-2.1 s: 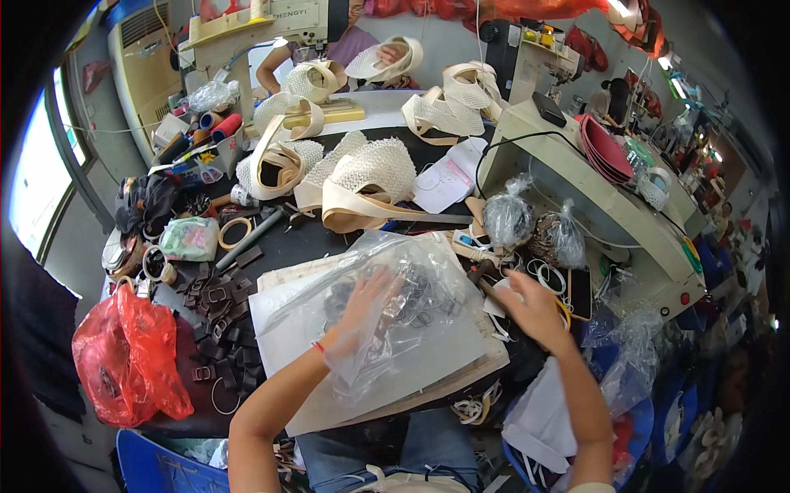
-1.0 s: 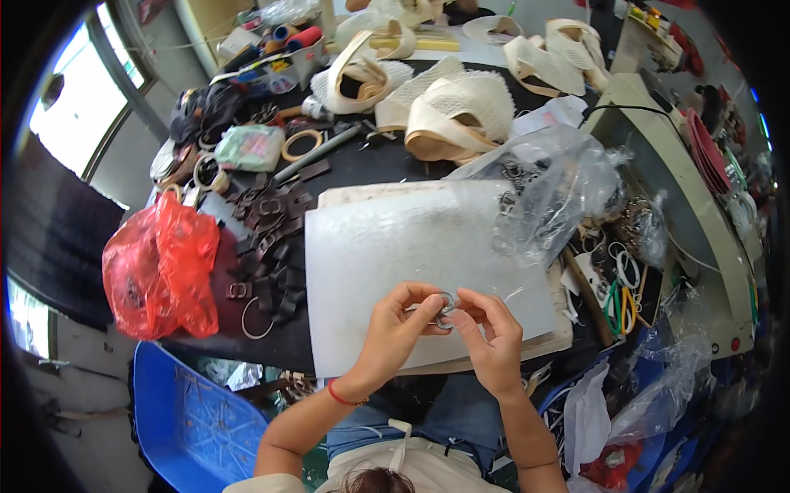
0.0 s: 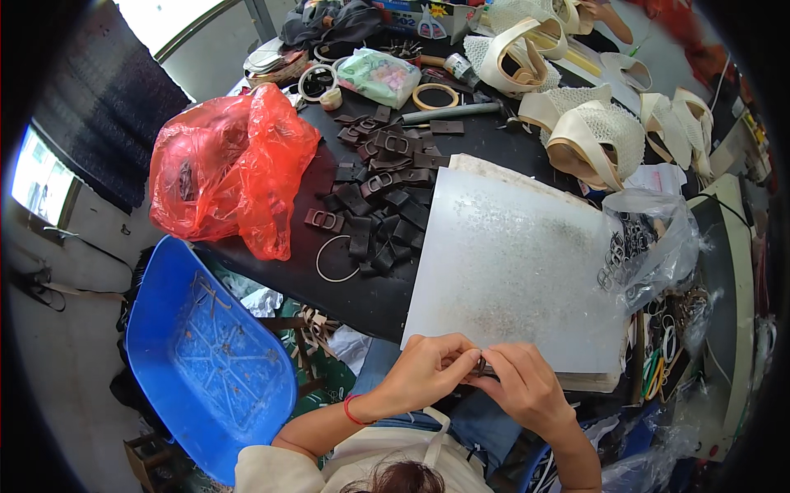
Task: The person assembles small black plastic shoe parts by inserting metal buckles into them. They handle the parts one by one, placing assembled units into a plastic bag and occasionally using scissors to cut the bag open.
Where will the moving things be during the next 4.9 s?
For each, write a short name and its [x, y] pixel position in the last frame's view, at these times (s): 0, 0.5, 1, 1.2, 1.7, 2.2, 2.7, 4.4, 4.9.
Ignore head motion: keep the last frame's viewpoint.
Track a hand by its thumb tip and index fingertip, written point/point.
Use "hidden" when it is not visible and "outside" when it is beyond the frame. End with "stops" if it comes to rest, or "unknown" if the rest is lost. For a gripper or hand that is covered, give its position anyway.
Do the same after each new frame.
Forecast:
metal buckle: [480, 364] [479, 328] [493, 311] [490, 312] [489, 311] [491, 315] [524, 368] [506, 382] [505, 385]
dark brown strap piece: [447, 127] [447, 127] [447, 127] [447, 127] [447, 127] [482, 204] [523, 332] [512, 376] [509, 379]
left hand: [474, 354]/[474, 358] [449, 305]/[453, 303] [371, 114]/[368, 115] [371, 121]/[366, 108] [384, 143]/[394, 127] [449, 126]/[452, 121] [510, 333]/[517, 318] [504, 386]/[511, 365] [503, 387]/[506, 370]
right hand: [478, 378]/[491, 353] [482, 338]/[486, 320] [497, 322]/[497, 305] [495, 323]/[495, 304] [493, 323]/[494, 304] [492, 329]/[494, 306] [531, 378]/[543, 364] [518, 383]/[514, 368] [514, 387]/[508, 376]

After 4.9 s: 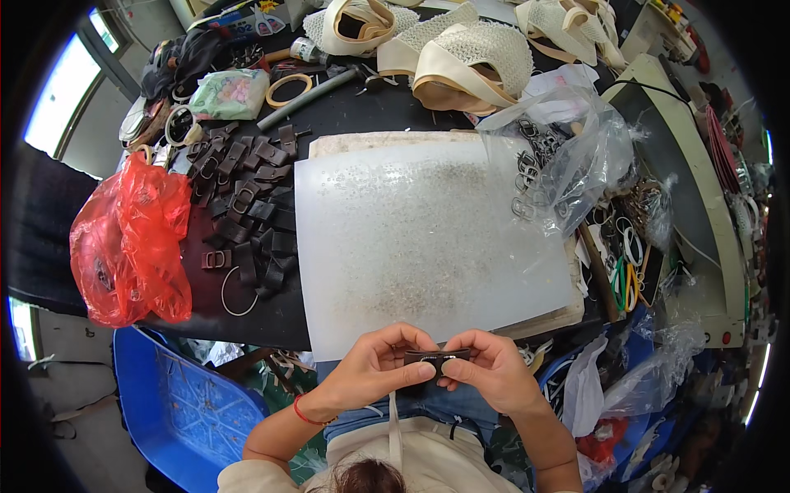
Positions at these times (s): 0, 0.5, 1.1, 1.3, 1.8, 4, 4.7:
dark brown strap piece: [437, 357] [438, 362] [439, 347] [445, 344] [434, 338] hidden hidden
left hand: [431, 369]/[433, 348] [419, 355]/[435, 354] [421, 358]/[429, 333] [426, 359]/[434, 332] [424, 351]/[428, 324] unknown
right hand: [447, 363]/[441, 352] [453, 367]/[451, 347] [441, 360]/[442, 337] [437, 351]/[445, 334] [449, 342]/[445, 329] [513, 185]/[515, 176] [435, 303]/[440, 299]

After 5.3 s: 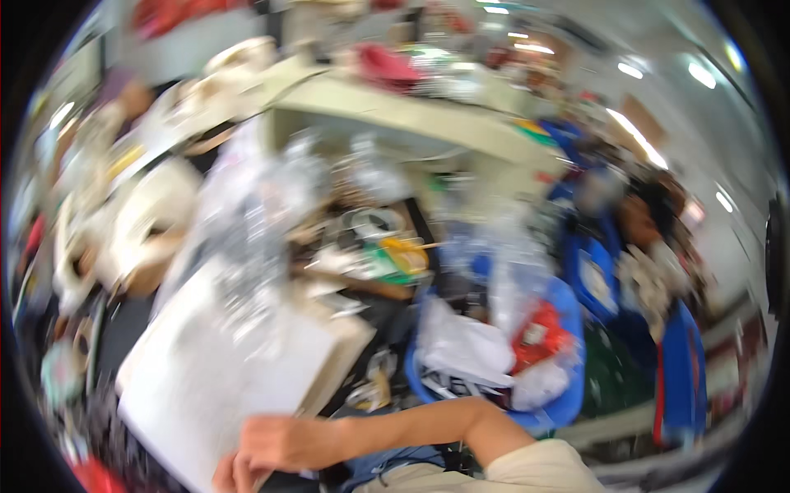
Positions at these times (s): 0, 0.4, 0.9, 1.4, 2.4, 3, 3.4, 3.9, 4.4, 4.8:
metal buckle: hidden [247, 437] [248, 438] [253, 439] [252, 438] [250, 439] [242, 461] [246, 465] [253, 458] [253, 450]
dark brown strap piece: hidden hidden hidden hidden hidden [122, 457] [176, 455] [240, 452] [245, 453] [247, 446]
left hand: [239, 456]/[248, 452] [195, 485]/[190, 474] [116, 445]/[113, 438] [110, 412]/[102, 401] [114, 457]/[108, 462] [115, 454]/[118, 450] [170, 461]/[163, 445] [232, 463]/[232, 446] [252, 467]/[238, 446] [252, 460]/[239, 441]
right hand: [263, 470]/[259, 459] [259, 436]/[240, 428] [259, 433]/[248, 428] [262, 435]/[255, 429] [262, 435]/[255, 429] [260, 436]/[253, 431] [252, 454]/[237, 449] [263, 460]/[240, 458] [258, 446]/[240, 428] [258, 447]/[250, 433]

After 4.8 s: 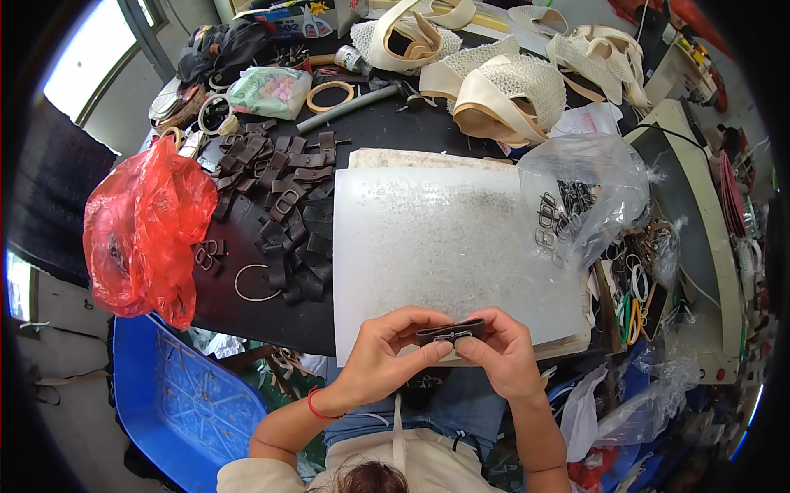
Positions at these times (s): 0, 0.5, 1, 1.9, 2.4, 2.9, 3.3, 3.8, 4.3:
metal buckle: [452, 340] [454, 341] [456, 343] [451, 339] [444, 343] [300, 236] hidden hidden hidden
dark brown strap piece: [451, 333] [468, 345] [458, 344] [451, 337] [447, 343] [297, 238] hidden hidden hidden
left hand: [445, 349]/[448, 322] [448, 345]/[467, 332] [453, 349]/[459, 330] [440, 337]/[453, 328] [436, 345]/[446, 326] [293, 255]/[291, 229] [301, 181]/[299, 160] [297, 197]/[281, 186] [304, 271]/[291, 206]
right hand: [460, 343]/[461, 324] [483, 349]/[488, 323] [472, 344]/[473, 337] [463, 344]/[464, 331] [456, 359]/[457, 322] [418, 329]/[419, 292] [403, 318]/[399, 295] [407, 312]/[401, 295] [370, 317]/[363, 283]

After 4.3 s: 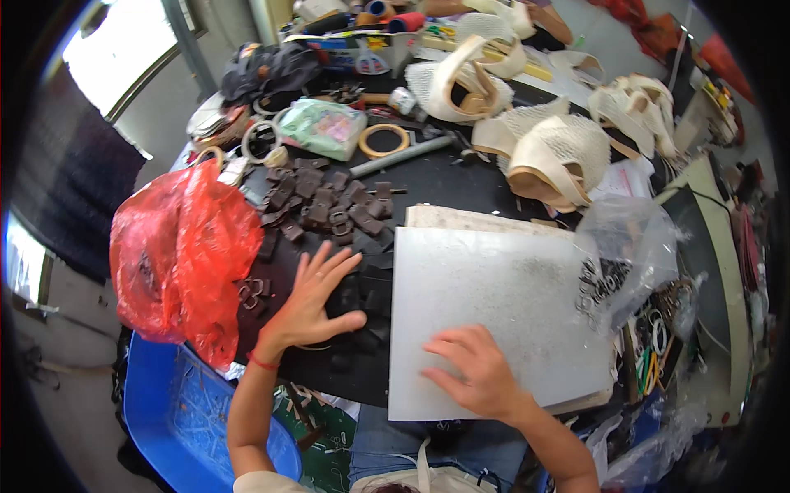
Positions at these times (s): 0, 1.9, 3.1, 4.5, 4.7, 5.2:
clear plastic packing bag: hidden hidden [640, 480] [298, 455] [277, 425] [262, 423]
small bunch of buckled brown straps: [253, 293] [253, 293] [253, 293] [253, 293] [266, 288] [244, 363]
left hand: [359, 321]/[350, 254] [440, 312]/[436, 265] [596, 474]/[615, 430] [246, 459]/[259, 468] [225, 437]/[240, 447] [222, 422]/[235, 416]
right hand: [428, 374]/[426, 344] [700, 435]/[709, 429] outside [307, 405]/[320, 397] [273, 290]/[286, 275] [258, 366]/[258, 351]

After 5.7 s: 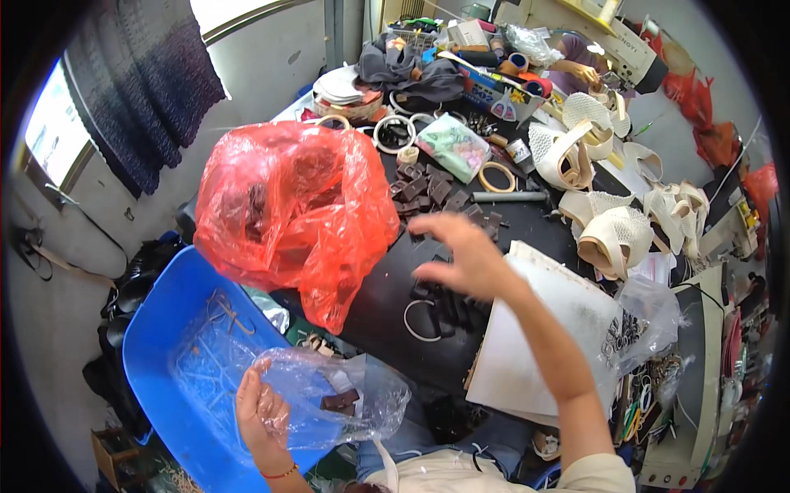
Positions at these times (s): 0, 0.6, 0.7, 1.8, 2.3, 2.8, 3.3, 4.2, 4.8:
clear plastic packing bag: [333, 397] [334, 387] [335, 386] [275, 386] [282, 379] [286, 379] [285, 381] [291, 387] [283, 381]
small bunch of buckled brown straps: [339, 401] [341, 385] [341, 384] hidden hidden hidden hidden hidden hidden
handful of buckled brown straps: [420, 191] [418, 202] [426, 203] [292, 387] [299, 383] [298, 383] [294, 385] hidden hidden
handful of buckled brown straps: [464, 222] [464, 222] [464, 222] [464, 222] [444, 212] [455, 214] [439, 212] [273, 392] [288, 383]
left hand: [245, 373]/[261, 360] [254, 361]/[267, 358] [252, 361]/[265, 357] [207, 395]/[211, 373] [213, 384]/[218, 364] [216, 385]/[223, 368] [218, 388]/[224, 370] [224, 390]/[228, 371] [219, 387]/[221, 369]
right hand: [421, 285]/[409, 239] [419, 222]/[412, 197] [424, 218]/[418, 196] [345, 336]/[344, 317] [427, 234]/[437, 198] [473, 180]/[474, 178] [431, 225]/[436, 200] [283, 399]/[261, 373] [467, 247]/[475, 232]

